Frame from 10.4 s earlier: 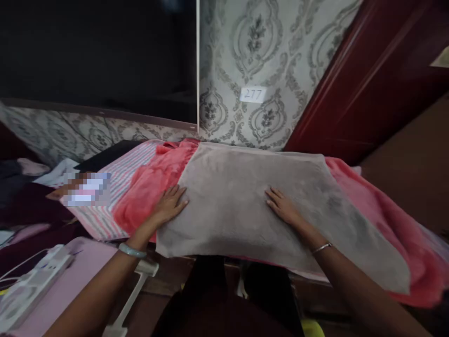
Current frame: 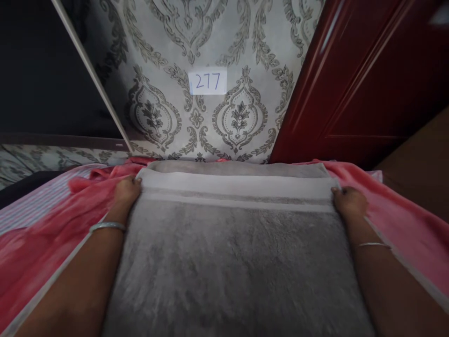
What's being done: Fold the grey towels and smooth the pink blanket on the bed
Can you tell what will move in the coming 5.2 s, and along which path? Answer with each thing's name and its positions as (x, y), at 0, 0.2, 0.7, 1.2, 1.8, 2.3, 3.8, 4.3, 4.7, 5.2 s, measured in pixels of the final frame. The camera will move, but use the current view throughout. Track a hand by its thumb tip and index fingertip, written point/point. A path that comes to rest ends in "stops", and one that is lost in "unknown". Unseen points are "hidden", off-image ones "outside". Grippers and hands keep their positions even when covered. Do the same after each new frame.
grey towel with white stripes: (235, 262) (239, 262) (243, 257) (229, 252) (237, 260) (242, 294) stops
left hand: (140, 181)/(138, 182) (137, 179)/(136, 182) (138, 181)/(139, 186) (192, 194)/(192, 178) (161, 186)/(158, 178) (187, 211)/(187, 193) outside/(115, 292) outside/(66, 303) outside/(66, 309) outside/(245, 334)
right hand: (334, 189)/(338, 192) (337, 189)/(341, 192) (334, 189)/(337, 193) (285, 184)/(285, 169) unknown

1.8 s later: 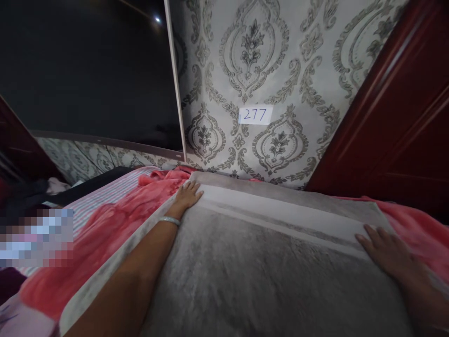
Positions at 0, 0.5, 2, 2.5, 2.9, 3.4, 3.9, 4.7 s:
grey towel with white stripes: (263, 279) (270, 310) (270, 310) (270, 310) (270, 310) (270, 310) (270, 310) (236, 285)
left hand: (201, 191)/(198, 184) (222, 217)/(222, 201) (155, 304)/(163, 267) (117, 292)/(132, 262) (123, 293)/(133, 266) outside outside/(251, 330) outside/(250, 329)

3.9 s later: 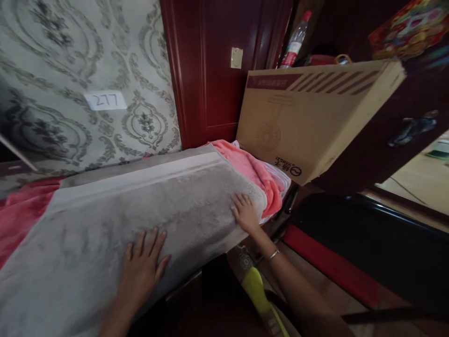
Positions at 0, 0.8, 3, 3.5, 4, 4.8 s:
grey towel with white stripes: (144, 225) (148, 223) (166, 220) stops
left hand: (165, 254)/(165, 234) (165, 253)/(164, 234) (71, 232)/(63, 225) (79, 232)/(66, 229) (90, 245)/(70, 237) (167, 221)/(163, 209)
right hand: (231, 207)/(230, 197) (263, 201)/(260, 207) (226, 206)/(224, 194) (224, 202)/(225, 193) (219, 199)/(221, 192) (188, 210)/(182, 200)

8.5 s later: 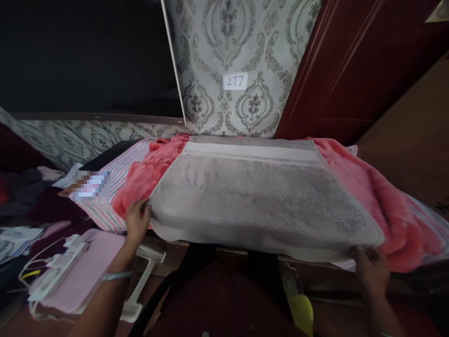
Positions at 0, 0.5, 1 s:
left hand: (149, 206)/(149, 199) (154, 195)/(152, 196) (158, 184)/(158, 188)
right hand: (357, 246)/(362, 244) (361, 239)/(359, 244) (366, 227)/(367, 230)

